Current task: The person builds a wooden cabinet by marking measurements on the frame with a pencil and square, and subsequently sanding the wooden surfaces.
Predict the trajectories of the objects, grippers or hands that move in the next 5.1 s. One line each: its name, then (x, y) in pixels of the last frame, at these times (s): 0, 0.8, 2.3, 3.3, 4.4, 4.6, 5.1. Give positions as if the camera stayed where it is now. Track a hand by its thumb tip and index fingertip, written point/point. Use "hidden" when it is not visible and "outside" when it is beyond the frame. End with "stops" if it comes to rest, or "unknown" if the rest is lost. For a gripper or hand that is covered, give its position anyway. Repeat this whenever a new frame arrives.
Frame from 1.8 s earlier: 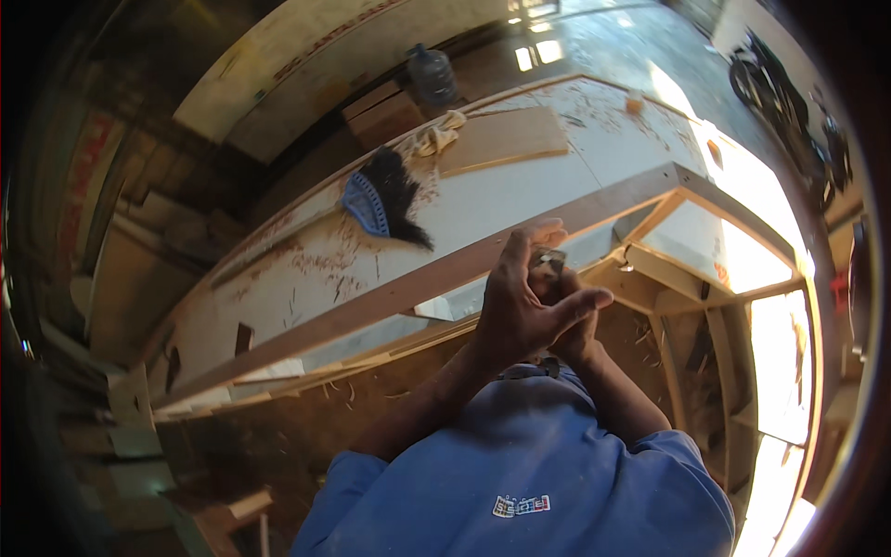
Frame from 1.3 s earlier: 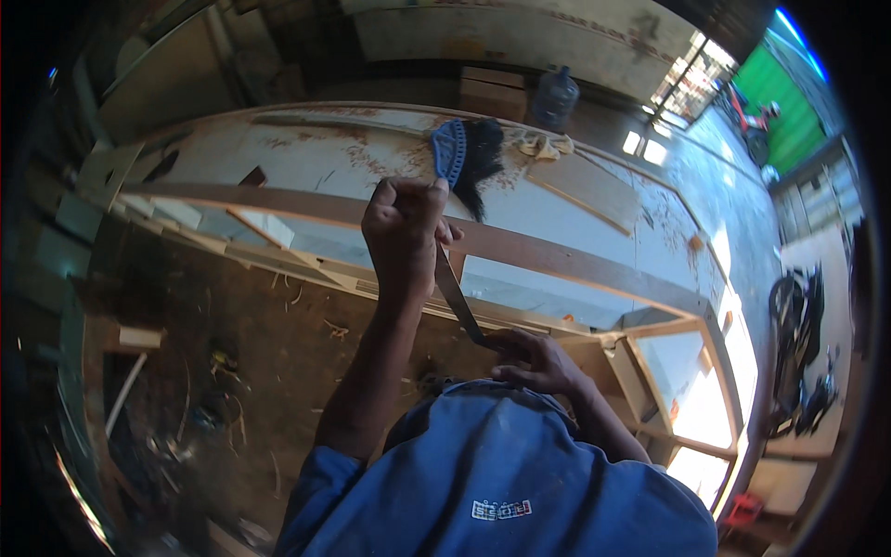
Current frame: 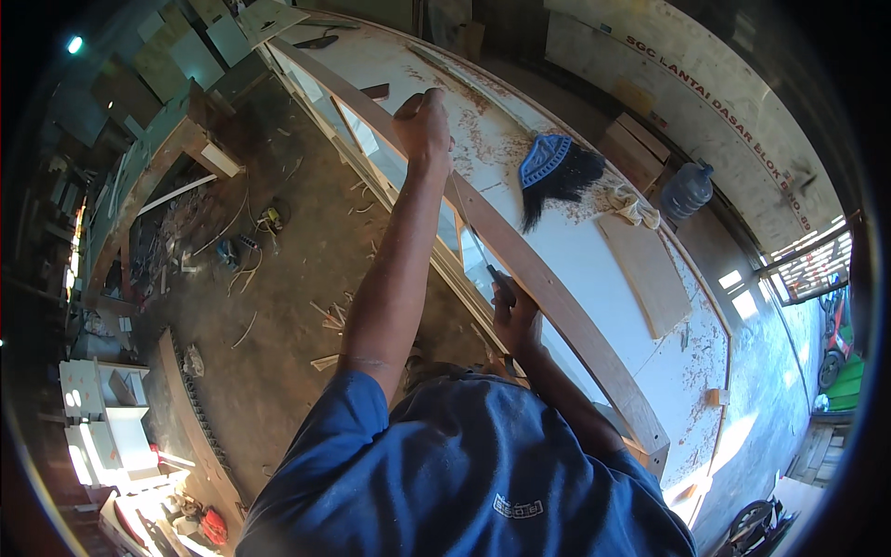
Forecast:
steel try square with red and black handle: (480, 251) (472, 243) (467, 231) (460, 233) (460, 217) (468, 215) (458, 227)
left hand: (439, 89)/(435, 107) (438, 89)/(436, 108) (425, 103)/(426, 127) (421, 113)/(425, 135) (395, 243)/(388, 249) (413, 190)/(378, 195) (442, 148)/(429, 155)
right hand: (498, 287)/(501, 276) (493, 281)/(495, 269) (492, 276)/(490, 268) (490, 278)/(493, 265) (495, 280)/(492, 273) (502, 279)/(499, 270) (488, 272)/(488, 263)

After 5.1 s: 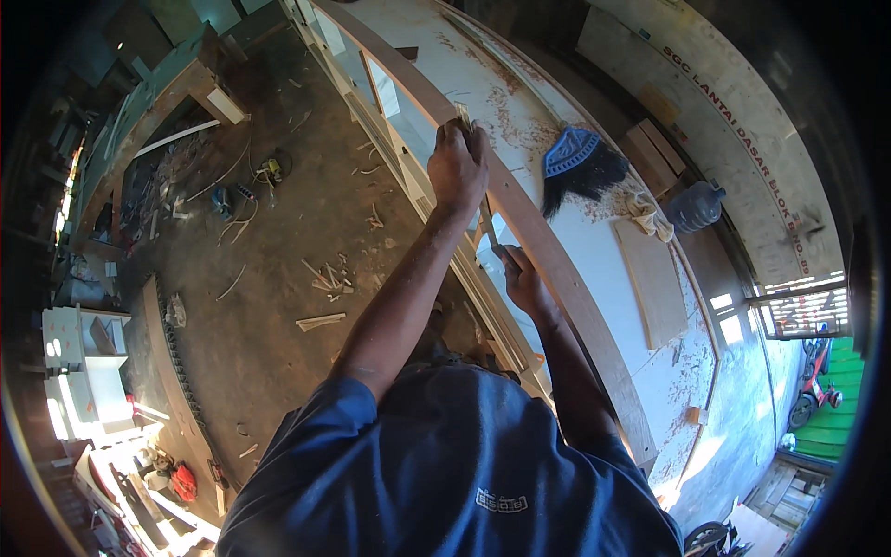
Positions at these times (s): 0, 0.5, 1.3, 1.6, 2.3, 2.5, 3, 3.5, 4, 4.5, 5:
steel try square with red and black handle: (484, 209) (487, 209) (480, 206) (476, 208) (472, 210) (472, 210) (472, 212) (474, 209) (502, 262) (483, 272) (492, 256)
left hand: (486, 125)/(468, 130) (485, 131)/(468, 130) (479, 132)/(467, 133) (472, 133)/(461, 134) (472, 144)/(445, 136) (472, 148)/(447, 146) (470, 145)/(448, 152) (440, 149)/(439, 161) (474, 223)/(477, 233) (419, 218)/(422, 232) (464, 211)/(471, 215)
right hand: (504, 259)/(505, 250) (505, 264)/(504, 254) (502, 265)/(501, 253) (499, 267)/(497, 257) (495, 266)/(494, 254) (497, 275)/(497, 262) (493, 277)/(493, 260) (500, 280)/(499, 265) (522, 323)/(523, 307) (517, 311)/(523, 310) (505, 270)/(509, 269)

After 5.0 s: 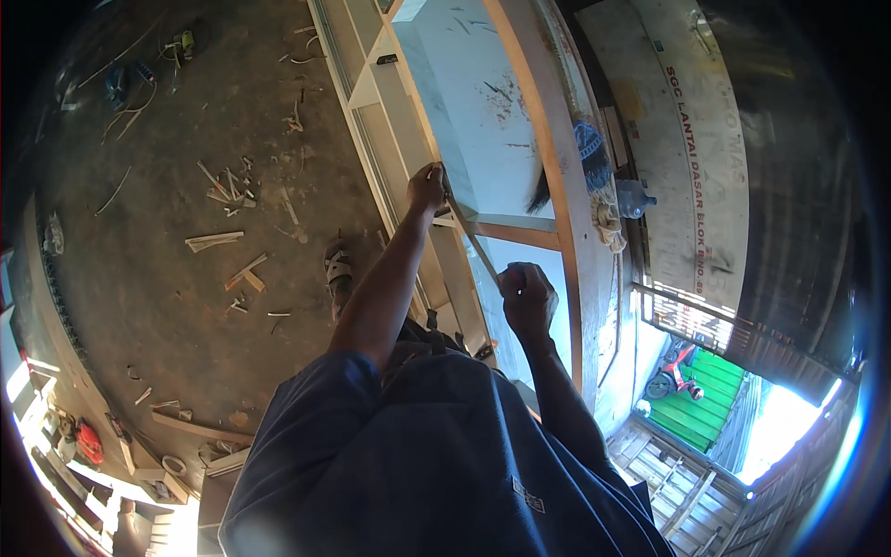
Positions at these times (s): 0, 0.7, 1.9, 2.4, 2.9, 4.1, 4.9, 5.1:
steel try square with red and black handle: (475, 240) (465, 229) (477, 268) (469, 282) (467, 300) (493, 348) (483, 342) (484, 345)
left hand: (439, 164)/(442, 168) (429, 165)/(430, 161) (441, 202)/(442, 201) (445, 229)/(445, 229) (442, 252)/(437, 247) (463, 295)/(460, 289) (466, 348)/(461, 336) (505, 392)/(493, 374)
right hand: (505, 277)/(511, 278) (490, 263)/(492, 263) (502, 300)/(507, 300) (500, 322)/(504, 324) (501, 337)/(503, 338) (515, 382)/(514, 382) (512, 372)/(511, 370) (528, 381)/(526, 375)

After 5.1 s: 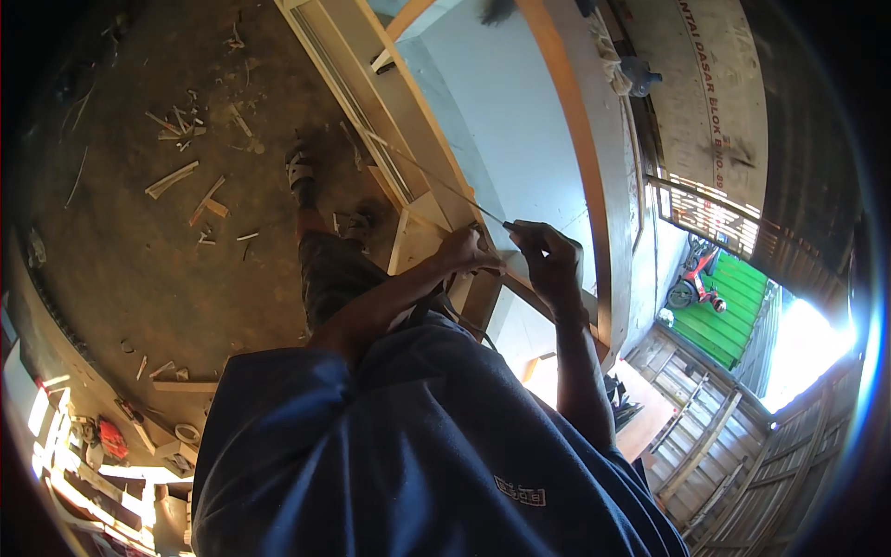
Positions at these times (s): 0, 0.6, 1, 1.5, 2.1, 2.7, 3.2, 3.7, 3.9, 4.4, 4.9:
steel try square with red and black handle: (448, 188) (489, 231) (477, 240) (466, 235) (489, 275) (482, 306) (296, 162) hidden hidden hidden hidden
left hand: (501, 271)/(484, 250) (480, 246)/(474, 245) (434, 195)/(412, 192) (353, 211)/(348, 213) (503, 259)/(494, 267) (467, 246)/(459, 257) (314, 130)/(324, 142) unknown
right hand: (522, 238)/(519, 229) (535, 281)/(537, 273) (508, 238)/(509, 220) (485, 232)/(485, 220) (549, 283)/(561, 258) (550, 335)/(567, 324) (393, 176)/(410, 153) (112, 72)/(117, 62) unknown

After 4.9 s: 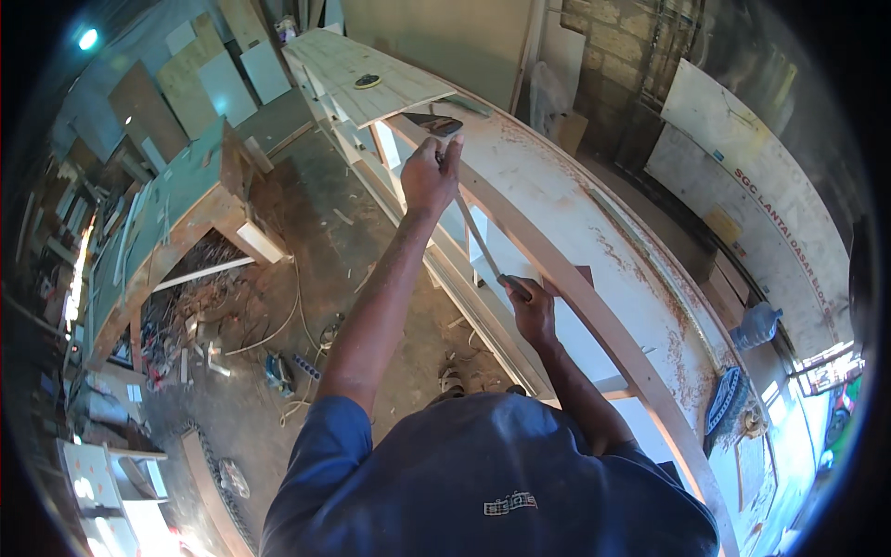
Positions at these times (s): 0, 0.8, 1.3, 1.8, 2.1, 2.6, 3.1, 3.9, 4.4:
steel try square with red and black handle: (477, 237) (473, 207) (466, 201) (459, 192) (462, 200) (464, 219) (464, 222) (459, 224) (464, 237)
left hand: (459, 140)/(440, 162) (449, 117)/(450, 131) (444, 106)/(443, 122) (441, 101)/(438, 118) (437, 111)/(434, 129) (443, 132)/(440, 147) (449, 149)/(439, 160) (442, 156)/(436, 163) (450, 165)/(440, 171)
right hand: (507, 291)/(507, 280) (500, 268)/(504, 256) (493, 258)/(497, 248) (485, 250)/(488, 240) (486, 255)/(488, 248) (488, 265)/(488, 258) (486, 270)/(487, 266) (481, 273)/(482, 264) (484, 279)/(485, 271)

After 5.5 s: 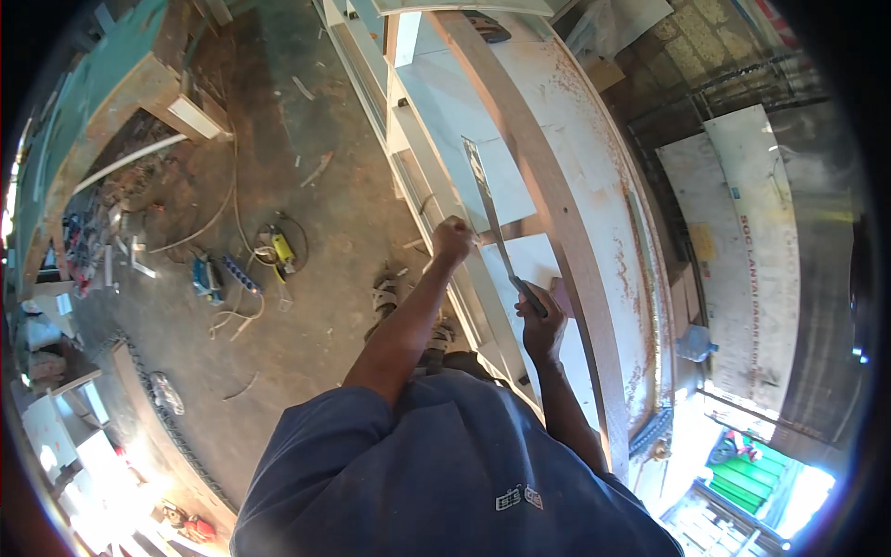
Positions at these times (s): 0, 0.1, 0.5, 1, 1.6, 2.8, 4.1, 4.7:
steel try square with red and black handle: (494, 227) (484, 222) (486, 225) (486, 248) (496, 249) (494, 279) (519, 340) (526, 352)
left hand: (461, 226)/(458, 230) (440, 220)/(436, 234) (449, 179)/(438, 200) (447, 182)/(455, 204) (462, 190)/(470, 211) (465, 227)/(468, 245) (497, 291)/(497, 310) (508, 305)/(507, 316)
right hand: (520, 297)/(523, 283) (526, 297)/(529, 287) (517, 273)/(521, 273) (516, 274)/(521, 275) (516, 270)/(521, 269) (517, 301)/(523, 301) (546, 374)/(548, 375) (551, 387)/(551, 388)

